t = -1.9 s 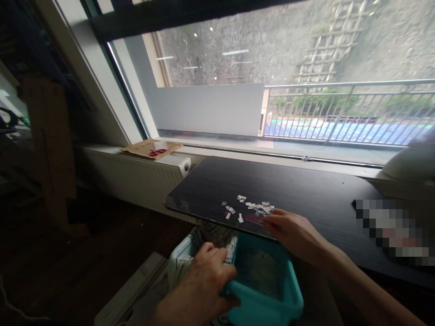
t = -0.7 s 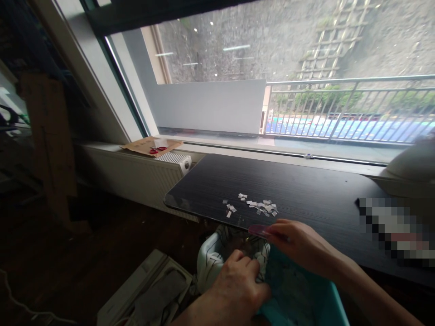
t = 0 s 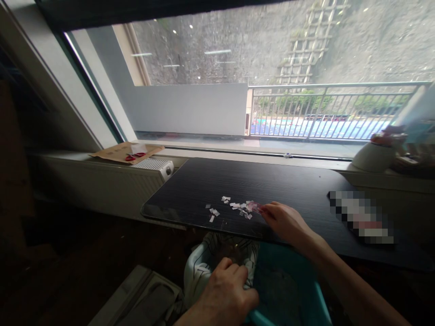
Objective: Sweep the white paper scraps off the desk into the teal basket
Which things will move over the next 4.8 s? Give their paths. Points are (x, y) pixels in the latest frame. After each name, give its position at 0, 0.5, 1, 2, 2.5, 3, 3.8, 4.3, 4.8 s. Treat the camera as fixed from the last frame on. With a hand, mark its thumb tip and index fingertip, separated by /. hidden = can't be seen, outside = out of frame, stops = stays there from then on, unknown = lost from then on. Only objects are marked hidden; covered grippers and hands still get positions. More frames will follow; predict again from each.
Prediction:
teal plastic basket: (285, 290) (287, 291) (285, 291) (287, 292) (289, 290) (267, 287) (293, 291) (298, 296) (278, 282)
pale bin with striped liner: (216, 259) (217, 259) (215, 258) (218, 258) (219, 258) (204, 256) (223, 257) (223, 257) (210, 257)
pink translucent ruler: (256, 208) (259, 213) (265, 210) (255, 221) (254, 222) (265, 233) (268, 214) (258, 234) (250, 212)
left hand: (252, 303)/(244, 304) (253, 306)/(245, 304) (252, 304)/(243, 304) (255, 312)/(247, 306) outside/(249, 305) (238, 325)/(232, 299) (264, 325)/(255, 297) outside/(259, 299) (253, 323)/(243, 295)
right hand: (264, 211)/(263, 215) (269, 217)/(267, 222) (274, 213)/(274, 218) (265, 224)/(267, 233) (261, 226)/(263, 233) (276, 236)/(274, 244) (277, 222)/(273, 225) (270, 238)/(267, 247) (259, 217)/(258, 223)

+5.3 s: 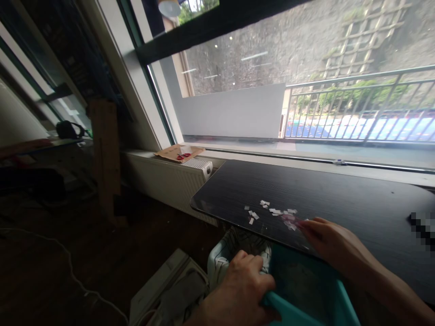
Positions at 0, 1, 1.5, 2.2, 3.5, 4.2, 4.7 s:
teal plastic basket: (307, 293) (296, 290) (296, 290) (292, 285) (312, 301) (305, 294) (325, 310)
pale bin with striped liner: (235, 254) (229, 250) (230, 250) (229, 248) (241, 252) (237, 250) (246, 253)
pink translucent ruler: (294, 221) (278, 213) (280, 214) (314, 239) (298, 213) (309, 239) (316, 225)
white paper scraps: (279, 214) (266, 210) (269, 211) (277, 212) stops
left hand: outside/(266, 297) (264, 322)/(257, 294) (265, 322)/(258, 296) (260, 306)/(257, 288) outside/(271, 301) (272, 316)/(267, 294) outside/(279, 307)
right hand: (298, 229)/(294, 230) (284, 215)/(285, 224) (285, 218)/(288, 227) (324, 247)/(334, 264) (302, 219)/(306, 230) (314, 244)/(321, 258) (324, 234)/(325, 244)

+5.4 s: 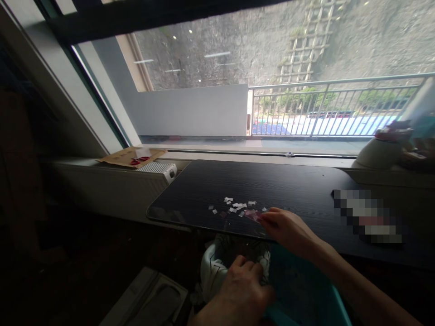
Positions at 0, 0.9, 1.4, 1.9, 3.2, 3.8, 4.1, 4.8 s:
teal plastic basket: (302, 292) (299, 291) (294, 290) (292, 290) (296, 291) (299, 291) stops
pale bin with striped liner: (230, 259) (226, 260) (222, 258) (221, 258) (225, 258) stops
pink translucent ruler: (254, 216) (264, 214) (258, 219) (269, 213) (270, 214) (263, 218) (270, 217) (264, 224)
left hand: outside/(263, 301) outside/(262, 300) outside/(255, 302) (264, 325)/(253, 300) outside/(256, 303) (272, 320)/(265, 296) outside/(260, 303) outside/(262, 301)
right hand: (262, 223)/(260, 229) (269, 220)/(269, 227) (267, 224)/(265, 231) (275, 217)/(276, 226) (273, 218)/(279, 230) (269, 221)/(277, 234) (274, 218)/(279, 230) (272, 232)/(273, 243)

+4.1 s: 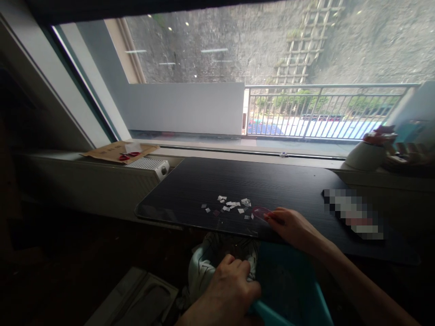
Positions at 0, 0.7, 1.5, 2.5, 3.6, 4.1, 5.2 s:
teal plastic basket: (289, 288) (291, 289) (286, 288) (274, 284) (292, 290) (287, 283) (282, 283)
pale bin with striped liner: (217, 258) (218, 258) (216, 256) (207, 254) (216, 256) (214, 253) (212, 254)
pink translucent ruler: (262, 216) (257, 223) (264, 217) (278, 236) (257, 227) (244, 211) (256, 215)
left hand: outside/(250, 302) outside/(253, 300) outside/(250, 299) (245, 315)/(238, 292) (261, 317)/(251, 290) (258, 317)/(249, 290) (255, 315)/(246, 290)
right hand: (266, 217)/(271, 229) (264, 231)/(265, 242) (274, 221)/(276, 231) (288, 237)/(286, 246) (267, 236)/(264, 246) (254, 214)/(252, 220) (263, 222)/(260, 229)

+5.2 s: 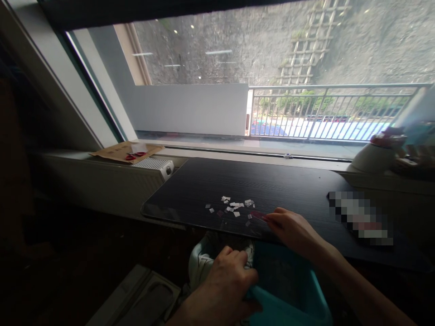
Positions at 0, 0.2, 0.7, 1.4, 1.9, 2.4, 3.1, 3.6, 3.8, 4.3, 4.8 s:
teal plastic basket: (287, 286) (291, 289) (287, 286) (262, 279) (268, 278) (267, 281) (270, 283) (268, 281) (268, 282) (266, 282) (271, 281)
pale bin with striped liner: (216, 254) (217, 254) (215, 255) (200, 255) (204, 252) (202, 254) (205, 254) (204, 253) (204, 253) (202, 254) (206, 253)
pink translucent ruler: (260, 216) (251, 234) (249, 224) (268, 227) (280, 239) (254, 205) (258, 209) (262, 203) (265, 205) (273, 224) (285, 239)
left hand: (259, 317)/(251, 291) (261, 318)/(252, 291) (259, 315)/(249, 291) (236, 307)/(229, 289) (238, 308)/(233, 289) (238, 314)/(232, 290) (239, 312)/(235, 290) (239, 311)/(234, 289) (237, 311)/(234, 290) (237, 309)/(234, 290) (240, 305)/(238, 290)
right hand: (268, 224)/(265, 230) (264, 234)/(262, 243) (259, 231)/(258, 241) (277, 231)/(283, 243) (288, 237)/(297, 250) (262, 209)/(262, 212) (267, 214)/(264, 216) (267, 206)/(268, 212) (269, 208)/(269, 212) (280, 226)/(283, 235) (296, 243)/(295, 250)

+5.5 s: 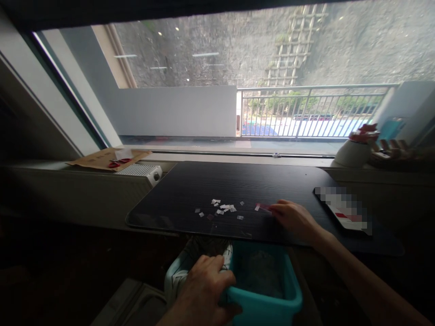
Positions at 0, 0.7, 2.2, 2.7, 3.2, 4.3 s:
teal plastic basket: (262, 282) (272, 284) (264, 282) stops
pink translucent ruler: (265, 208) (239, 229) (239, 213) (242, 202) (238, 199) (241, 204)
left hand: (233, 314)/(229, 292) (243, 315)/(235, 293) (239, 324)/(231, 297) (236, 325)/(230, 298) stops
right hand: (274, 212)/(269, 213) (251, 227)/(248, 234) (244, 213)/(247, 221) (246, 205)/(251, 214) (243, 202)/(247, 211) (247, 206)/(251, 215)

